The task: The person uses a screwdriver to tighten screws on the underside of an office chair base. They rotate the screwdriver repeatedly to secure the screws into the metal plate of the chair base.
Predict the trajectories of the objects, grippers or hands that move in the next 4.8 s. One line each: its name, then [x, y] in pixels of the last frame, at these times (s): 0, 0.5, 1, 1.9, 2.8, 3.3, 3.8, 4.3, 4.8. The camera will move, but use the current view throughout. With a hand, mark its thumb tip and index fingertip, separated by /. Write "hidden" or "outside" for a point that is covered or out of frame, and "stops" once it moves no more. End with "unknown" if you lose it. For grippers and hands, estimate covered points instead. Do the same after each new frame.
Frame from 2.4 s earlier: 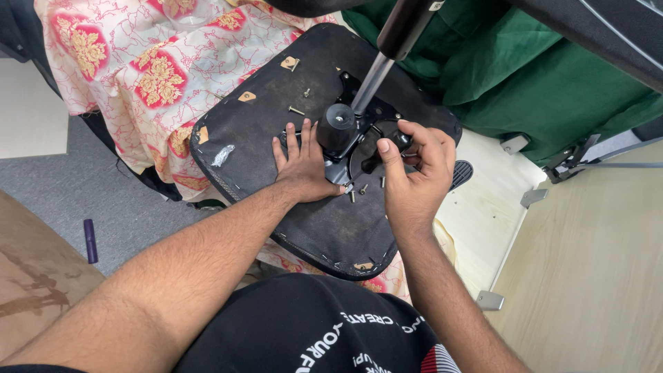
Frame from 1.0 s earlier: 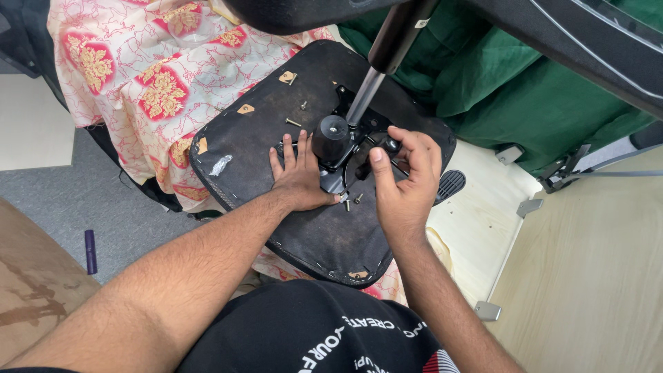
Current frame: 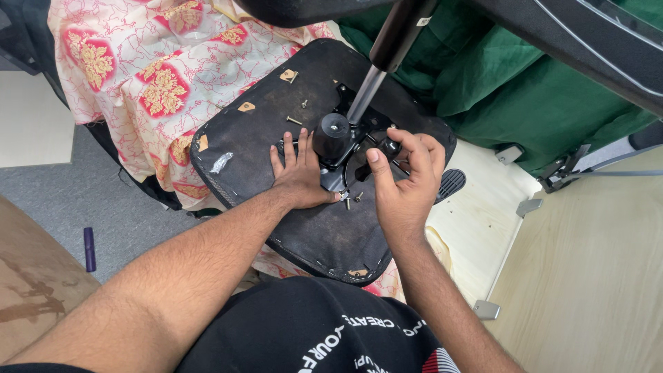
right hand: [373, 150]/[389, 134] [376, 151]/[393, 135] [381, 151]/[395, 133] [388, 148]/[397, 125] [389, 149]/[400, 127] [386, 148]/[400, 126] stops

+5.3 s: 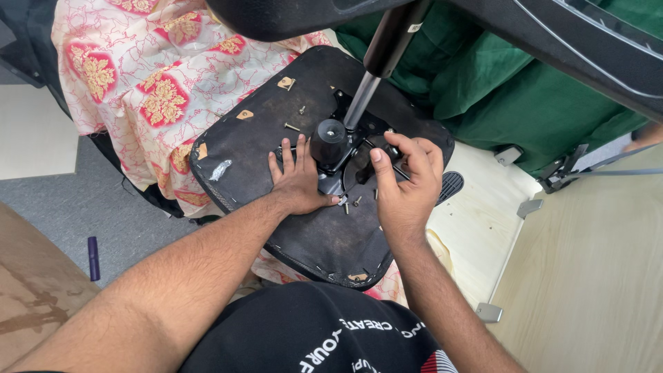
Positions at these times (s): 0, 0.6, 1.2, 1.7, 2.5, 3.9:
right hand: [376, 152]/[388, 136] [384, 151]/[393, 131] [394, 154]/[405, 130] [391, 152]/[400, 132] [383, 151]/[397, 137] [383, 153]/[399, 132]

